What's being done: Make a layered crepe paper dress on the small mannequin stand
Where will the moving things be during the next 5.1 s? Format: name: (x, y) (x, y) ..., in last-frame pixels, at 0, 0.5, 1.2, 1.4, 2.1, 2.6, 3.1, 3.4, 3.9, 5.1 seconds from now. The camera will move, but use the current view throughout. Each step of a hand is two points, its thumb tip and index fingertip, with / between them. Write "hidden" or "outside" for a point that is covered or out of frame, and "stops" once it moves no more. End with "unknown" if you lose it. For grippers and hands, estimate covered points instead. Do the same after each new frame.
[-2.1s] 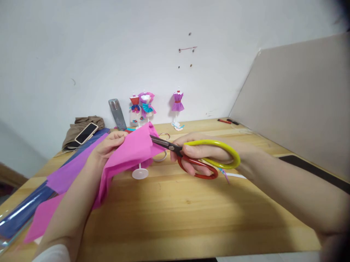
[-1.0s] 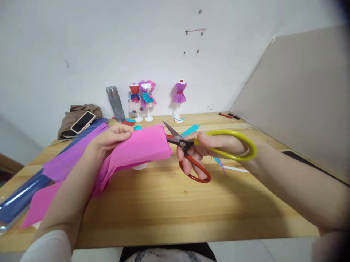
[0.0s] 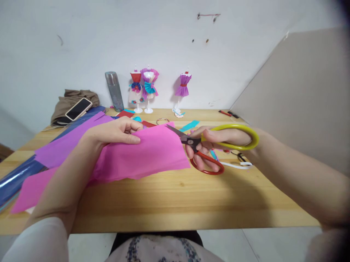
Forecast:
scissors with yellow and red handles: (196, 142) (191, 130) (198, 122) (187, 123) (189, 117) (191, 121) (191, 121) (193, 122) (195, 120) (195, 118)
pink crepe paper sheet: (121, 159) (119, 157) (118, 155) (118, 155) (135, 161) (118, 157) (117, 160) (118, 161) (119, 158) (121, 158)
left hand: (143, 144)/(137, 144) (144, 139)/(144, 141) (145, 132)/(146, 134) (149, 131)/(148, 133) (158, 136)/(148, 140) (140, 119)/(141, 122) unknown
right hand: (199, 132)/(192, 158) (183, 110)/(186, 147) (180, 137)/(185, 126) (170, 132)/(177, 124) (168, 127)/(173, 117) (170, 133)/(174, 120) (170, 131)/(174, 122) (172, 133)/(176, 123) (175, 131)/(181, 120) (193, 115)/(183, 109)

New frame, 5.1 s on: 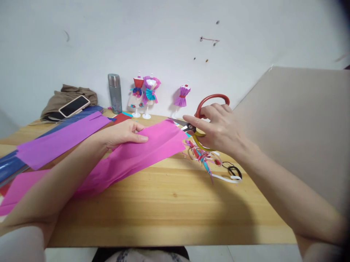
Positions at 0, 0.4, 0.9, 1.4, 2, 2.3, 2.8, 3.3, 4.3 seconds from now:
scissors with yellow and red handles: (194, 130) (194, 128) (215, 139) (206, 144) (205, 142) (204, 146) (205, 153) (205, 155) (199, 158)
pink crepe paper sheet: (118, 163) (116, 163) (115, 160) (118, 164) (122, 168) (122, 172) (120, 174) (120, 175) (121, 178)
left hand: (152, 142)/(152, 144) (153, 144)/(152, 145) (149, 139)/(149, 140) (149, 149)/(142, 150) (150, 155)/(148, 156) (150, 161)/(146, 163) (150, 164)/(142, 163) (148, 164)/(139, 161) (149, 166)/(140, 158)
right hand: (192, 126)/(183, 119) (191, 125)/(186, 118) (220, 138)/(201, 152) (207, 136)/(196, 160) (209, 135)/(202, 160) (206, 137)/(203, 163) (209, 148)/(209, 172) (212, 154)/(207, 172) (205, 153)/(202, 172)

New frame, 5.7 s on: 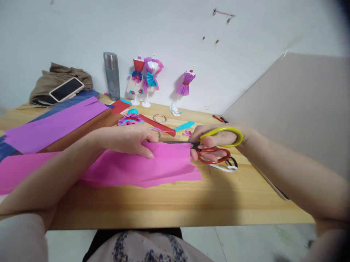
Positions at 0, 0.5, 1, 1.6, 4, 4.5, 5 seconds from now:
scissors with yellow and red handles: (199, 146) (198, 145) (200, 132) (177, 135) (181, 125) (188, 124) (199, 136)
pink crepe paper sheet: (121, 167) (115, 168) (115, 166) (115, 165) (134, 139) (126, 139) (125, 135)
left hand: (151, 155)/(141, 148) (143, 158)/(135, 153) (142, 153)/(135, 144) (150, 153)/(139, 148) unknown
right hand: (202, 144)/(198, 161) (204, 146)/(196, 157) (194, 138)/(189, 140) (170, 146)/(172, 141) (167, 137)/(169, 128) (177, 138)/(171, 129) (202, 142)/(183, 145)

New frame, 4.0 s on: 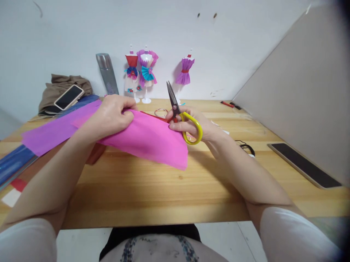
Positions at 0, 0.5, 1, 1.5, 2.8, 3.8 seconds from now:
scissors with yellow and red handles: (179, 115) (185, 113) (199, 124) (194, 129) (193, 132) (192, 132)
pink crepe paper sheet: (131, 136) (121, 136) (120, 132) (121, 136) (119, 141) (119, 141)
right hand: (165, 130)/(167, 121) (175, 129)/(169, 121) (203, 130)/(185, 136) (194, 137)/(183, 139) (193, 141)/(182, 142) (192, 143)/(181, 143)

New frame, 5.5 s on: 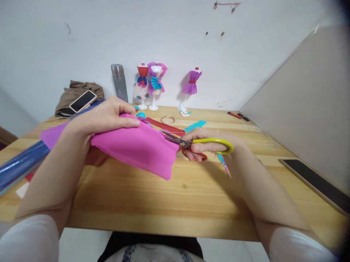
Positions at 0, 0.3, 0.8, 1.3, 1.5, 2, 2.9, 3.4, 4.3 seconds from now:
scissors with yellow and red handles: (190, 144) (192, 147) (192, 143) (191, 143) (193, 144) (196, 138) (195, 140) (196, 137) (193, 137)
right hand: (190, 152)/(189, 156) (194, 165)/(185, 146) (205, 161)/(174, 150) (196, 159)/(175, 143) (199, 165)/(186, 146) (219, 140)/(190, 145) (214, 134)/(190, 149) (213, 131)/(189, 144) (210, 138)/(184, 140)

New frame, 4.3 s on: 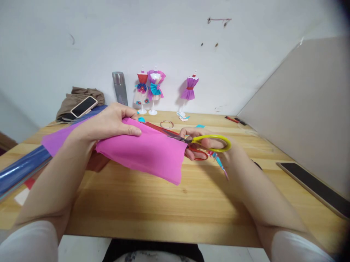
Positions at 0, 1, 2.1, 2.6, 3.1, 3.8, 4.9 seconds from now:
scissors with yellow and red handles: (192, 142) (191, 140) (189, 144) (186, 142) (185, 142) (186, 145) (186, 141)
right hand: (207, 143)/(183, 144) (202, 139)/(183, 145) (208, 140)/(182, 146) (200, 143)/(181, 145) (195, 142)/(179, 148) (200, 149)/(179, 148) (199, 145)/(181, 143)

